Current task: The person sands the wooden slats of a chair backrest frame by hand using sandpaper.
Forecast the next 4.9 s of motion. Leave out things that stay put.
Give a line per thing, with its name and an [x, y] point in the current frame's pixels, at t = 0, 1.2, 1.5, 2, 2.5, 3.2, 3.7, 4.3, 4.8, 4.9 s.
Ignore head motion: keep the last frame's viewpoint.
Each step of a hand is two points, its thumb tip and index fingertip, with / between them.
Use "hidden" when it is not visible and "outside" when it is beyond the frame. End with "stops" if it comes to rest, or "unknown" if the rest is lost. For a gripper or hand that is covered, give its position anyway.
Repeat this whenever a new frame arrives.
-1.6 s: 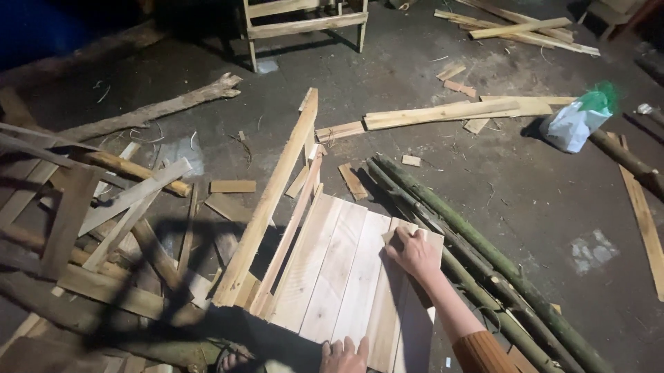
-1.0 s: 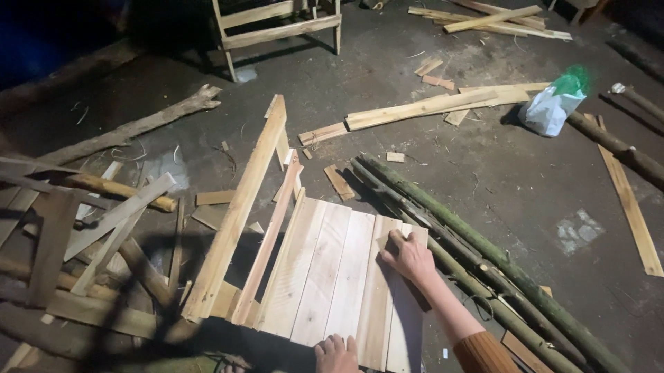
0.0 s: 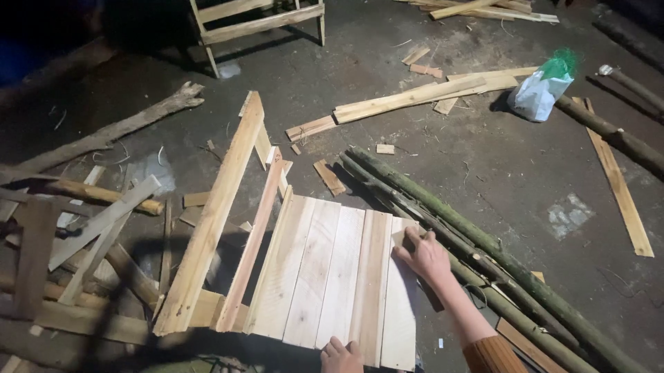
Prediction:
brown sandpaper piece: [403, 240] [360, 256] [348, 256] [344, 241] [324, 245] [311, 232] [292, 246] [291, 265] [295, 271] [288, 289]
left hand: [348, 352]/[347, 355] [351, 352]/[348, 352] [338, 352]/[334, 350] [339, 362]/[338, 358] [350, 348]/[327, 349] [357, 351]/[332, 348] [356, 350]/[333, 347] [360, 347]/[357, 342] outside/[313, 351] outside/[276, 348]
right hand: [393, 248]/[407, 227] [352, 267]/[357, 241] [342, 267]/[349, 240] [338, 253]/[345, 233] [319, 255]/[324, 238] [306, 240]/[317, 222] [287, 260]/[293, 233] [293, 283]/[289, 252] [299, 283]/[294, 256] [301, 290]/[289, 278]

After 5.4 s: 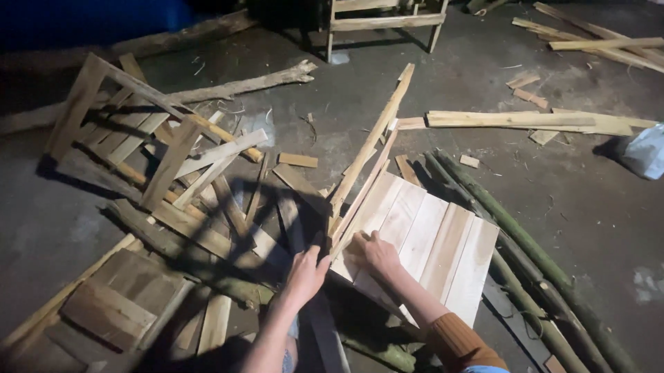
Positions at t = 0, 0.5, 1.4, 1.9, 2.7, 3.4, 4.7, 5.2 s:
brown sandpaper piece: [356, 246] [350, 269] [377, 249] [381, 238] [391, 245] [384, 276] [415, 271] [426, 256]
right hand: [352, 258]/[357, 235] [352, 287]/[351, 257] [373, 259]/[379, 239] [375, 247]/[380, 235] [384, 252]/[393, 233] [380, 288]/[384, 261] [412, 284]/[417, 260] [421, 264]/[426, 245]

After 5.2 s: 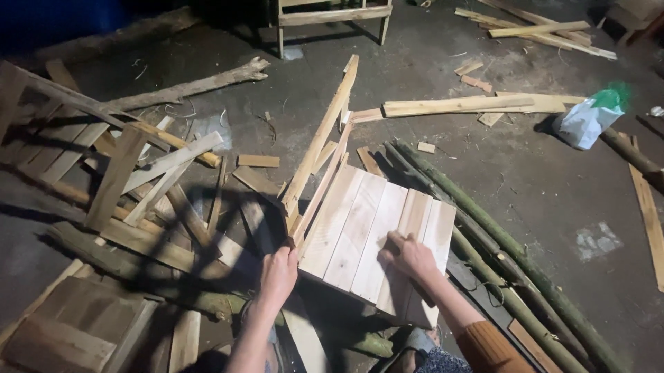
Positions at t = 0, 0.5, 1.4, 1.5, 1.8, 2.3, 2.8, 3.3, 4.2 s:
brown sandpaper piece: [389, 246] [383, 239] [381, 215] [376, 220] [377, 207] [393, 195] [409, 209] [405, 198] [427, 223]
right hand: [385, 254]/[389, 235] [375, 248]/[384, 228] [377, 219]/[384, 214] [371, 223]/[380, 213] [369, 214]/[382, 202] [387, 199]/[400, 192] [406, 212]/[417, 206] [398, 202]/[410, 189] [421, 228]/[433, 216]

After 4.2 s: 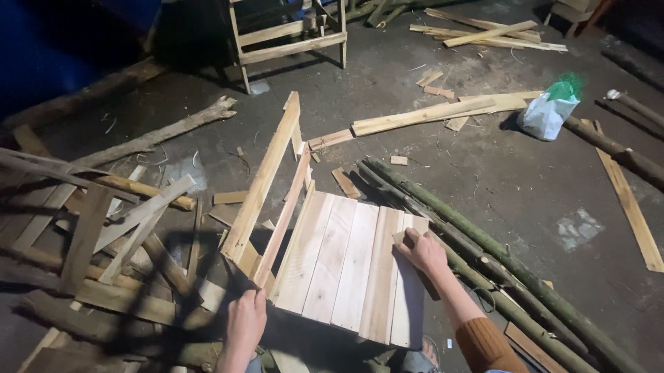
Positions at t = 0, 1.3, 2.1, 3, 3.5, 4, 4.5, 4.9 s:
brown sandpaper piece: [403, 239] [408, 258] [383, 256] [390, 254] [371, 290] [392, 291] [394, 313] [396, 315]
right hand: [396, 246]/[407, 231] [401, 265]/[407, 254] [375, 265]/[383, 252] [382, 259]/[392, 247] [369, 303]/[367, 275] [386, 303]/[390, 275] [391, 326]/[392, 294] [393, 329]/[393, 303]

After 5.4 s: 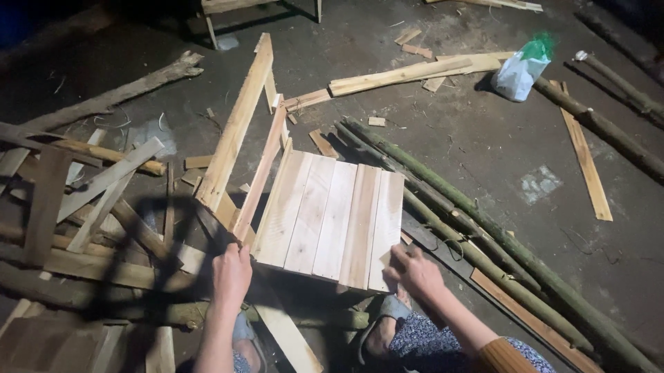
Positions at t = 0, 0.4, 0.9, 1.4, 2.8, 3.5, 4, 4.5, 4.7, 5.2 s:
brown sandpaper piece: [392, 260] [380, 284] [376, 270] [360, 274] [353, 247] [352, 259] [356, 271] [375, 252] [368, 254] [379, 255]
right hand: [384, 267]/[390, 245] [375, 292]/[378, 269] [375, 281]/[377, 256] [356, 286]/[357, 259] [351, 256]/[353, 236] [348, 272]/[350, 242] [356, 284]/[355, 254] [368, 259]/[375, 237] [361, 262]/[369, 254] [376, 266]/[380, 240]

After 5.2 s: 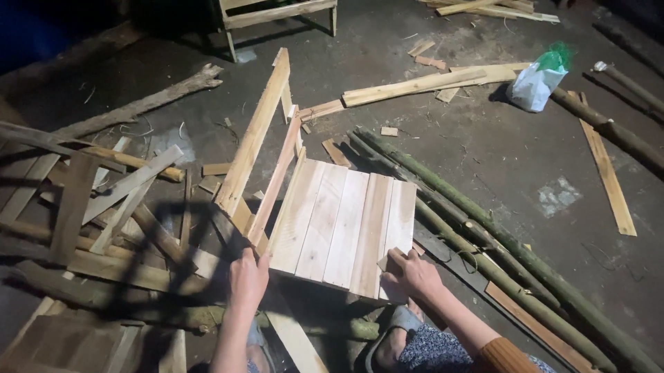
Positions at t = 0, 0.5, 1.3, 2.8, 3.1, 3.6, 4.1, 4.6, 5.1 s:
brown sandpaper piece: [389, 264] [401, 253] [384, 277] [376, 277] [371, 275] [358, 286] [357, 273] [356, 276] [348, 274]
right hand: [385, 275]/[390, 249] [394, 261]/[403, 237] [377, 289]/[381, 265] [370, 287]/[376, 266] [366, 286]/[372, 265] [360, 299]/[354, 271] [355, 285]/[359, 262] [356, 284]/[354, 266] [345, 285]/[348, 264]

